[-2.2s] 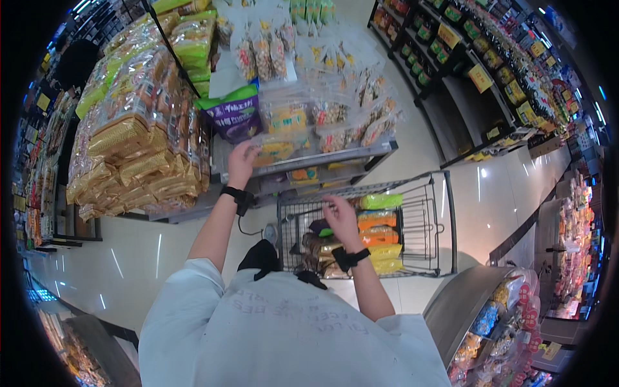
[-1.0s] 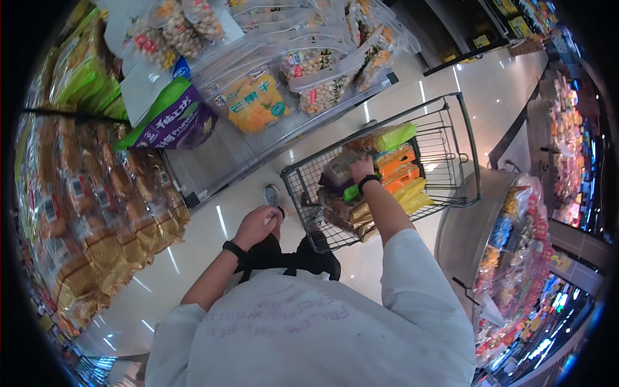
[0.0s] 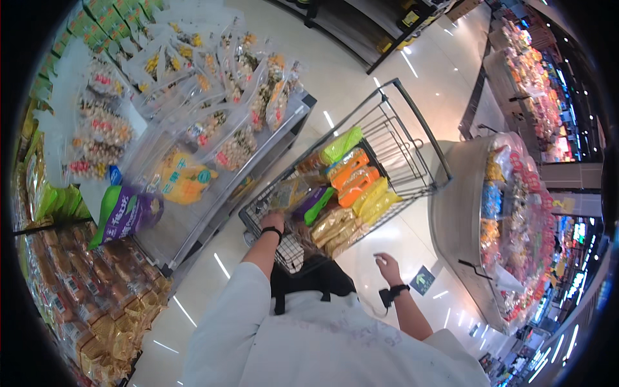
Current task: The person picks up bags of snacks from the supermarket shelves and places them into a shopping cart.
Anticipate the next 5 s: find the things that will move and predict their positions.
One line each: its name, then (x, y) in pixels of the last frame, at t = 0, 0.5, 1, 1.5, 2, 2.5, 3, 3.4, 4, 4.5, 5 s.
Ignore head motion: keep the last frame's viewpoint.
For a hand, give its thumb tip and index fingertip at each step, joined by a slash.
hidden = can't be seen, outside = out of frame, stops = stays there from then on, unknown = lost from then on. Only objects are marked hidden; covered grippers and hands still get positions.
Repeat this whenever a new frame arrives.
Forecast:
wire shopping cart: (343, 184) (353, 177) (357, 168) (362, 165) (357, 151) stops
clear bag of dried mango: (287, 195) (303, 178) (296, 177) (307, 169) (311, 156) stops
clear bag of peanuts: (236, 149) (236, 149) (236, 149) (236, 149) (236, 149) (238, 146) (239, 186) (209, 205) (187, 208) (189, 207) (219, 212)
clear bag of peanuts: (207, 128) (207, 128) (207, 128) (207, 128) (207, 128) (207, 128) (207, 128) (207, 128) (206, 145) (210, 148) (262, 165)
left hand: (282, 222)/(277, 213) (299, 189)/(298, 190) (314, 191)/(310, 180) (310, 181)/(306, 184) (296, 176)/(293, 169) (216, 154)/(213, 153) (180, 195)/(180, 188) (188, 225)/(188, 210) (164, 235)/(168, 222) (168, 229)/(171, 219) (202, 227)/(198, 209)
right hand: (378, 258)/(376, 253) (376, 220)/(376, 222) (379, 216)/(378, 216) (382, 212)/(381, 211) (381, 198)/(377, 202) (379, 159)/(382, 146) (249, 206)/(240, 171) (208, 221)/(205, 202) (215, 131)/(204, 110) (221, 125)/(221, 122) (297, 155)/(294, 151)

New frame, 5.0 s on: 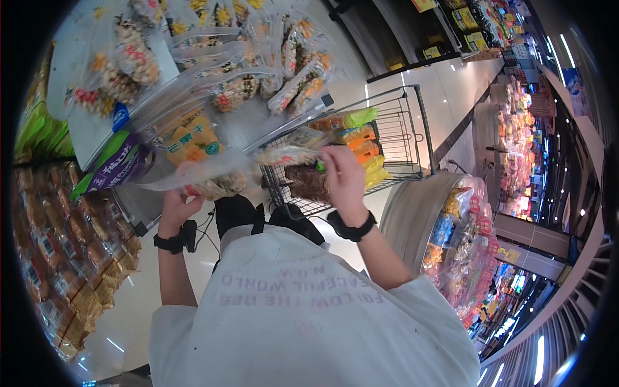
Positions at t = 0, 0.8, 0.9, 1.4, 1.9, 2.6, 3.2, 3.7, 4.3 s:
clear bag of peanuts: (218, 181) (303, 192) (303, 194) (296, 194) (288, 193) (291, 195) (306, 198) (295, 207) (292, 209)
clear bag of peanuts: (290, 153) (309, 135) (307, 137) (311, 137) (307, 138) (312, 137) stops
left hand: (204, 195)/(202, 175) (299, 202)/(293, 190) (301, 203)/(294, 191) (298, 203)/(286, 193) (290, 205)/(277, 197) (294, 206)/(283, 196) (301, 210)/(298, 197) (285, 221)/(280, 209) (253, 196)/(253, 188)
right hand: (327, 156)/(325, 151) (315, 140)/(315, 137) (315, 139)/(315, 135) (322, 155)/(315, 149) (317, 146)/(311, 146) (315, 149)/(306, 138) (328, 223)/(305, 207) (308, 218)/(295, 214) (295, 213)/(296, 215)

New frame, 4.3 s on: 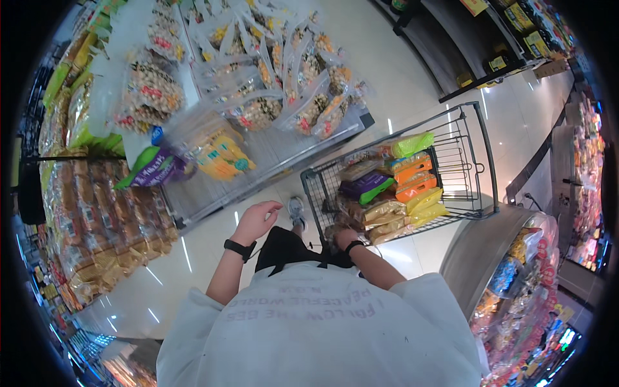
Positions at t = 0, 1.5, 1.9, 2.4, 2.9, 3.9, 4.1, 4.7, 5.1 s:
clear bag of peanuts: (309, 111) (278, 128) (298, 204) (329, 221) (330, 223) (333, 222) (338, 216) stops
left hand: (277, 214)/(280, 207) (242, 145)/(247, 140) (267, 197)/(273, 192) (320, 217)/(323, 210) (281, 205)/(288, 203) (286, 197)/(293, 196) (321, 188)/(326, 189) (320, 221)/(316, 215) (362, 231)/(352, 219)
right hand: (339, 237)/(340, 239) (320, 228)/(323, 225) (351, 218)/(363, 188) (337, 220)/(324, 204) (330, 221)/(324, 214) (336, 229)/(335, 222) (380, 255)/(377, 251) (451, 244)/(459, 234) (475, 210)/(488, 202)

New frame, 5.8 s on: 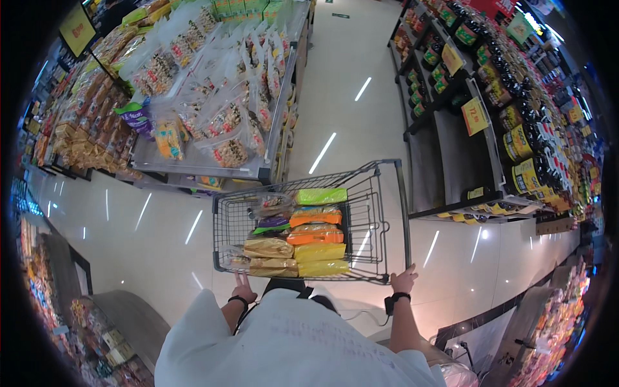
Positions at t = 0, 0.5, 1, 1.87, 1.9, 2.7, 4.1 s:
wire shopping cart: (309, 228) (329, 203) (340, 185) (339, 133) (339, 131) (351, 74) (351, 74)
clear bag of peanuts: (225, 119) (225, 119) (225, 119) (225, 119) (225, 119) (245, 126) (291, 74)
left hand: (254, 296)/(243, 272) (296, 290)/(279, 273) (331, 262)/(315, 265) (346, 206)/(345, 209) (344, 203)/(343, 206) (295, 81)/(290, 79) (293, 33)/(289, 33)
right hand: (395, 276)/(416, 265) (415, 215)/(427, 198) (423, 176)/(428, 157) (408, 117)/(406, 105) (404, 120)/(401, 109) (384, 113)/(379, 110) (380, 104)/(377, 106)

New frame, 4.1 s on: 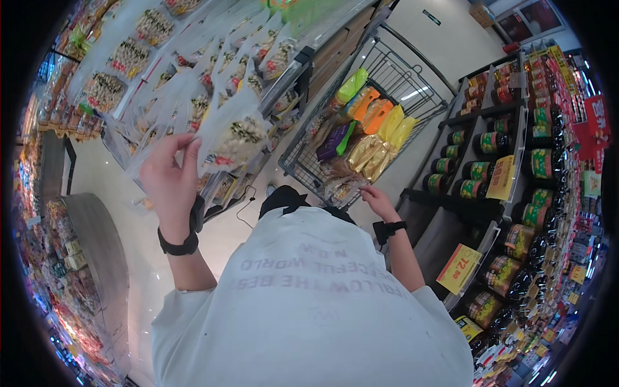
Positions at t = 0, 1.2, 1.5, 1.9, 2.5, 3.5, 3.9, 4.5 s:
clear bag of peanuts: (338, 183) hidden hidden hidden (323, 170) (324, 170) (330, 175) (343, 172)
clear bag of peanuts: (237, 138) (322, 166) (314, 167) (311, 174) (306, 164) stops
left hand: (197, 138)/(191, 135) (321, 183)/(317, 182) (311, 182)/(309, 180) (285, 185)/(292, 177) (282, 184)/(291, 177) (322, 181)/(315, 172) (313, 188)/(318, 172) (324, 184)/(331, 181)
right hand: (362, 194)/(360, 189) (327, 179)/(321, 169) (310, 172)/(310, 169) (312, 181)/(314, 180) (311, 174)/(316, 179) (328, 181)/(328, 184) (339, 167)/(335, 171) (349, 174)/(353, 166)

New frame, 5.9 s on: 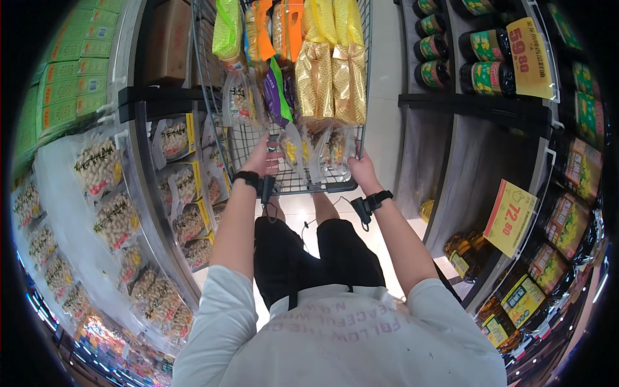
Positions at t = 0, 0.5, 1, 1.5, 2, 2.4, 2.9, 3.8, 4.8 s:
wire shopping cart: (288, 75) (292, 77) (284, 51) (265, 22) (265, 22) (247, 14) (283, 10) outside hidden
clear bag of peanuts: (293, 150) (293, 156) (291, 142) (294, 116) (294, 116) (294, 116) (294, 116) (294, 116) hidden
left hand: (276, 135)/(280, 142) (294, 133)/(297, 143) (265, 134)/(261, 133) (175, 227)/(176, 214) unknown
right hand: (351, 158)/(355, 138) (349, 162)/(353, 142) (333, 149)/(333, 131) (350, 145)/(350, 146) (393, 122)/(386, 122) (346, 137)/(340, 134) (377, 158)/(374, 156) (356, 78)/(362, 70) outside

